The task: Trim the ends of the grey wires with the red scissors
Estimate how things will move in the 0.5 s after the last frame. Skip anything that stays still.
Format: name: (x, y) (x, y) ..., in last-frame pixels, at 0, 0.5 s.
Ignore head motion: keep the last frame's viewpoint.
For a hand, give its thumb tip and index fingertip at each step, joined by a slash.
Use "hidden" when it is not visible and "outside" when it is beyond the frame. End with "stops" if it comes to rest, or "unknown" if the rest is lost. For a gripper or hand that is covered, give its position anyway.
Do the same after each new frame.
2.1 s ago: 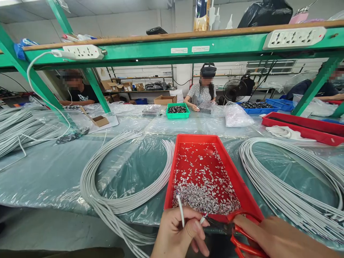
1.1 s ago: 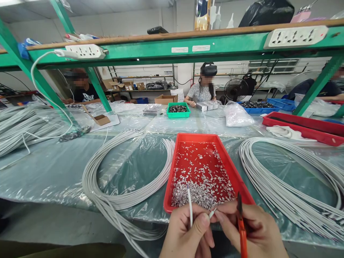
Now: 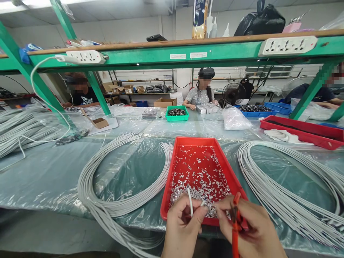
red-handled scissors: (235, 222) (226, 186)
left hand: (207, 204)/(203, 209) (209, 205)/(213, 208)
right hand: (222, 216)/(217, 211) (210, 195)/(210, 186)

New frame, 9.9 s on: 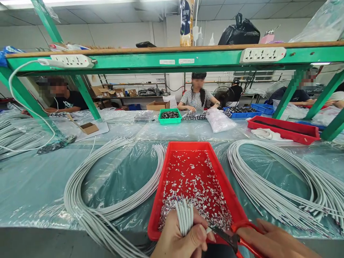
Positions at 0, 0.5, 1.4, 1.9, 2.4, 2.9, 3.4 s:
red-handled scissors: hidden hidden (230, 231) (227, 216) (241, 228) (226, 231) (238, 222)
bunch of grey wires: (185, 219) (192, 216) (176, 207) (177, 203) (177, 202) (176, 205) (178, 204)
left hand: (205, 225)/(204, 228) (213, 228)/(210, 217) (199, 220)/(191, 217) (201, 208)/(201, 227) (199, 203)/(202, 216) (200, 214)/(196, 220) (203, 210)/(205, 214)

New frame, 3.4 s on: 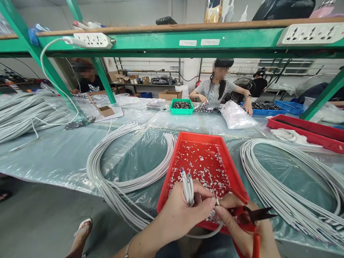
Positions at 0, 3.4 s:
red-handled scissors: (250, 219) (251, 202)
left hand: (214, 200)/(216, 204) (213, 199)/(202, 200)
right hand: (215, 207)/(219, 218) (228, 206)/(234, 203)

